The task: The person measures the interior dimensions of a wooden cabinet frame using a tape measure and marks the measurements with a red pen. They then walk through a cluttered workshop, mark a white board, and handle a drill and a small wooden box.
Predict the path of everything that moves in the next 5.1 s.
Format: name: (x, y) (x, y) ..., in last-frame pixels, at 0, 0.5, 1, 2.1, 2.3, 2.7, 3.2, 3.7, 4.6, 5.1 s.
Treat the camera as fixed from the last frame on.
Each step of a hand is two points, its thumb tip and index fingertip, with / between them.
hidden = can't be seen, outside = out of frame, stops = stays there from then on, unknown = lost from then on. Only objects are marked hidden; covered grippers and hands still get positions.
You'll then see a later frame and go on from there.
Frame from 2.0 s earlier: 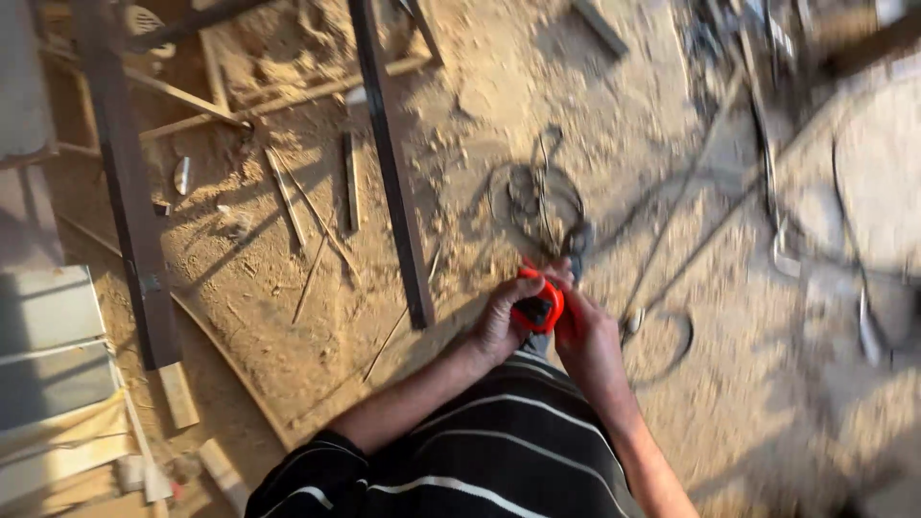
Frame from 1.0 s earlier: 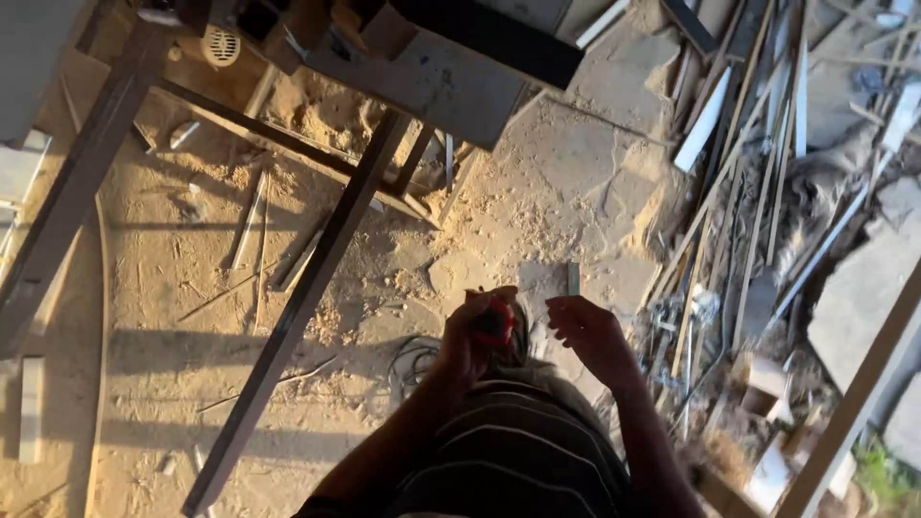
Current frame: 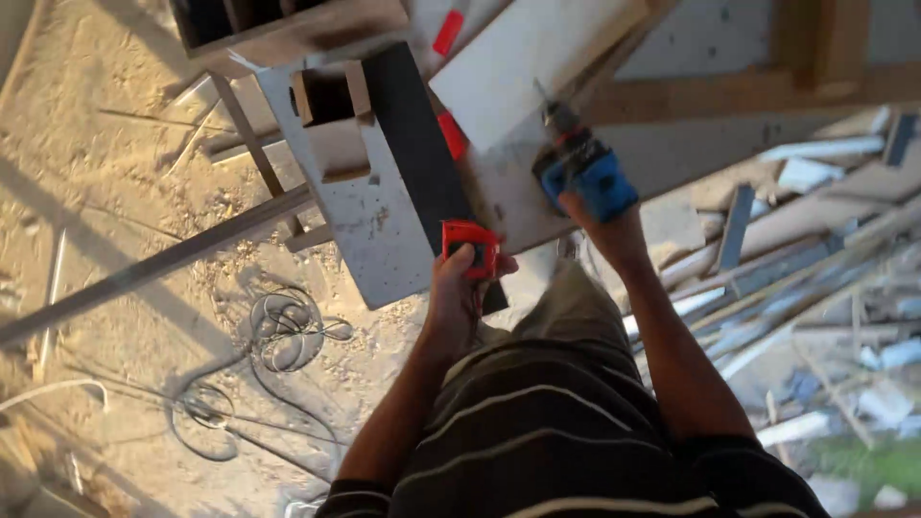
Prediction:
red tape measure: (469, 250) (530, 200) (598, 262) outside outside outside outside outside outside outside
blue cordless drill: (590, 173) (614, 248) (737, 290) outside outside outside outside outside outside outside
triangular wooden frame: (734, 60) (734, 60) outside (548, 191) (440, 279) (236, 412) (108, 427) outside outside outside
red pen: hidden hidden (638, 305) hidden hidden hidden hidden outside outside outside
left hand: (466, 249)/(494, 239) (510, 203)/(558, 175) (569, 268)/(620, 236) outside outside outside outside outside outside outside
right hand: (565, 193)/(579, 162) (599, 284)/(575, 233) outside (659, 242)/(621, 246) (480, 400)/(470, 376) outside outside outside outside outside

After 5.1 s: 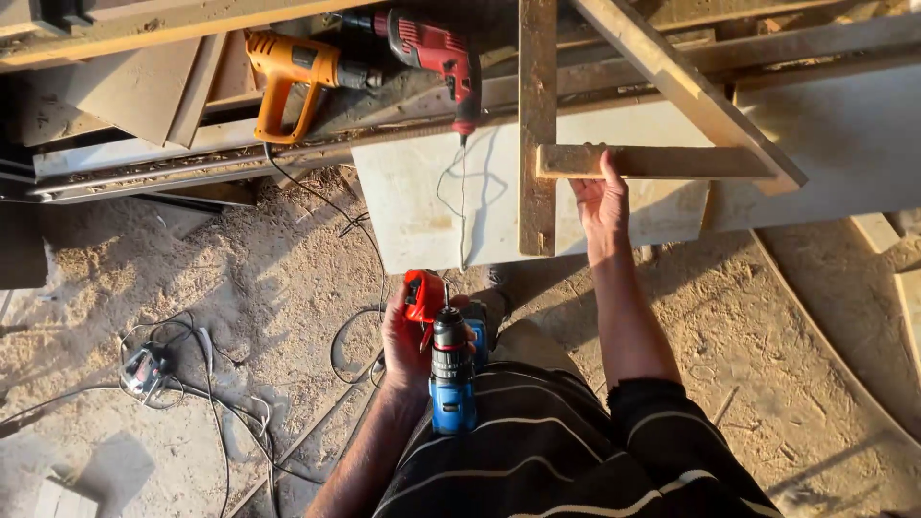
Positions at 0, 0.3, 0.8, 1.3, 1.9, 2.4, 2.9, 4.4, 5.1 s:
red tape measure: (422, 295) (452, 242) (707, 224) outside outside outside outside outside outside
blue cordless drill: (453, 386) (485, 328) (716, 331) outside outside outside outside hidden hidden
triangular wooden frame: (626, 115) (628, 61) (628, 61) (628, 61) (628, 61) (628, 61) (628, 61) (628, 61) hidden
red pen: (426, 338) (455, 282) (705, 280) outside outside outside outside hidden hidden
left hand: (399, 286)/(465, 300) (432, 225)/(494, 246) (695, 214)/(719, 220) outside outside outside outside outside outside
right hand: (607, 155)/(600, 150) (571, 133)/(574, 153) (685, 320)/(676, 287) outside outside outside outside outside outside

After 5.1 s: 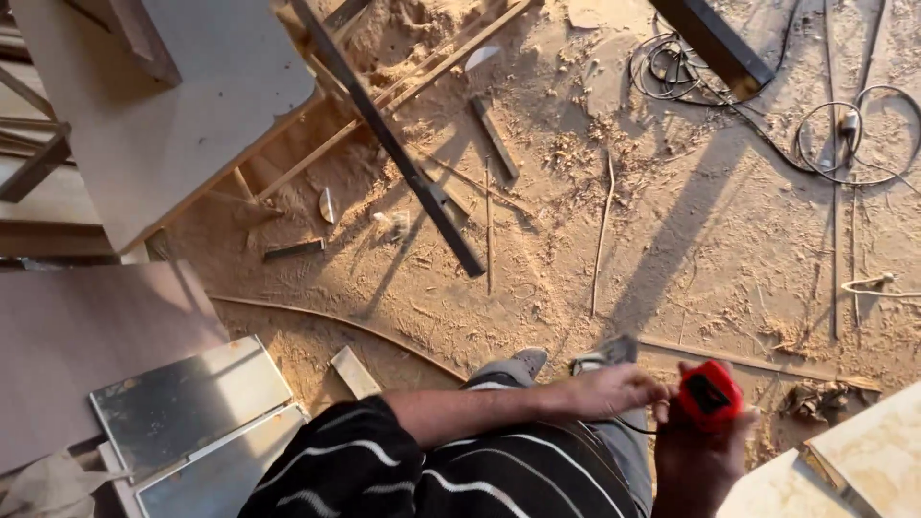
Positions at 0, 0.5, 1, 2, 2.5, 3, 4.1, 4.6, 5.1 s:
red tape measure: (708, 394) outside outside outside outside outside outside outside outside
left hand: (662, 401)/(658, 407) (915, 105)/outside outside outside outside outside outside outside outside
right hand: (763, 416)/(718, 372) outside outside outside outside outside outside outside outside

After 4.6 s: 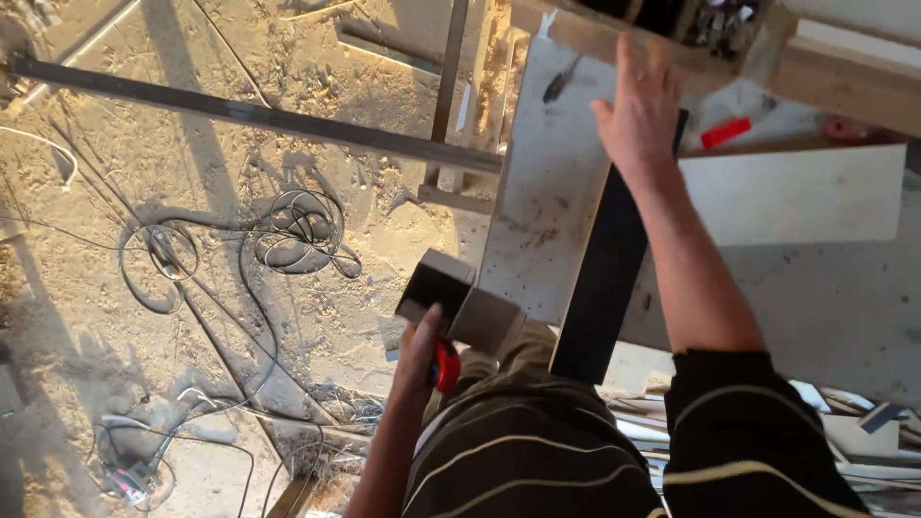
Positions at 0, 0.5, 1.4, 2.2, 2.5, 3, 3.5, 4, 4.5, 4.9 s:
red tape measure: (443, 367) (418, 322) (78, 363) outside outside outside outside outside outside outside
small open cardboard box: (453, 301) (431, 274) (166, 284) outside outside outside outside outside outside outside
wooden compartment organizer box: (662, 26) outside hidden outside outside outside outside outside outside outside
left hand: (436, 306)/(442, 327) (399, 264)/(417, 285) (6, 328)/(63, 315) outside outside outside outside outside outside outside
right hand: (590, 102)/(619, 42) (595, 45)/(606, 12) unknown

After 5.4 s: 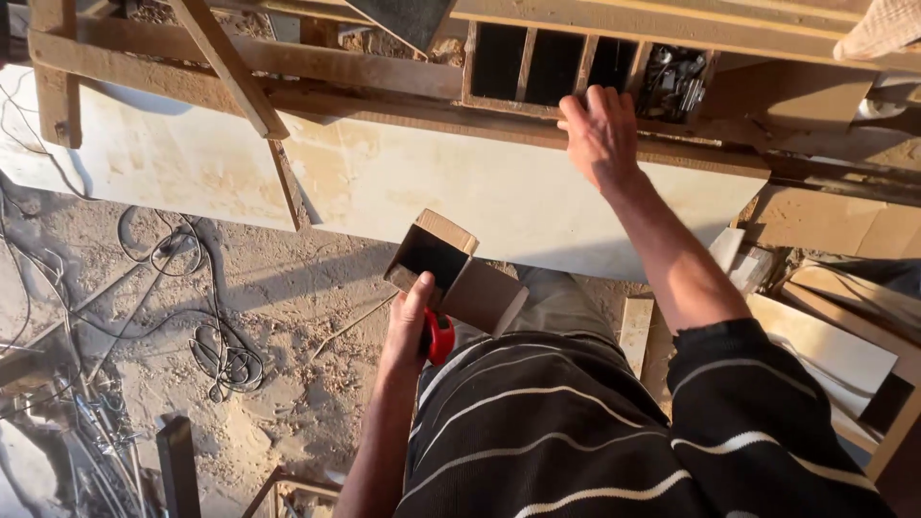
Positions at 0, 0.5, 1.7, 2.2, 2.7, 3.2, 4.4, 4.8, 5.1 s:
red tape measure: (436, 338) (470, 287) (457, 220) (586, 120) outside hidden hidden hidden hidden
small open cardboard box: (446, 270) (506, 219) hidden hidden hidden hidden hidden hidden hidden
left hand: (424, 275)/(441, 287) (477, 228)/(480, 223) (443, 143)/(466, 148) (542, 84)/(558, 68) (478, 182)/(501, 166) (341, 260)/(394, 238) outside outside outside
right hand: (561, 121)/(572, 111) (549, 256)/(549, 180) outside (587, 133)/(605, 76) outside (380, 291)/(372, 265) outside/(56, 506) outside outside

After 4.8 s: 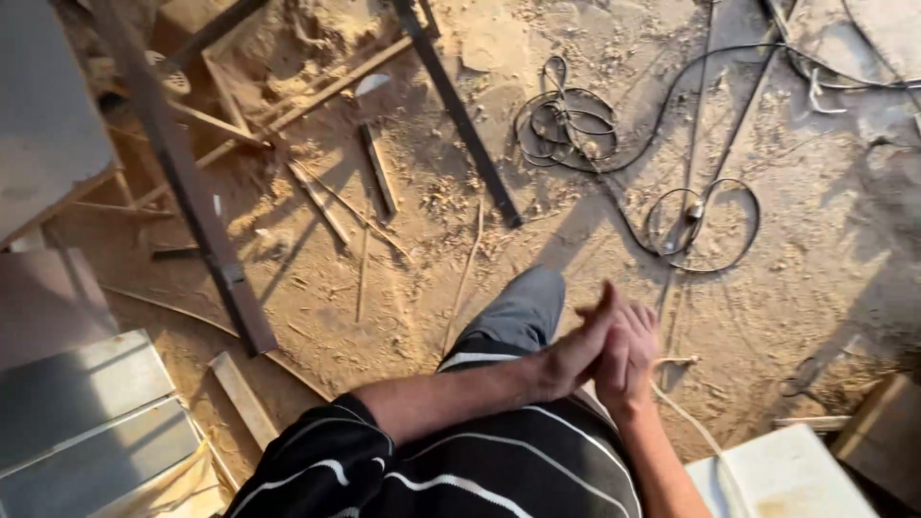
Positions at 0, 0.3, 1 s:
left hand: (642, 342)/(633, 363) (759, 119)/(743, 132) outside
right hand: (615, 325)/(590, 308) (737, 64)/(670, 73) outside

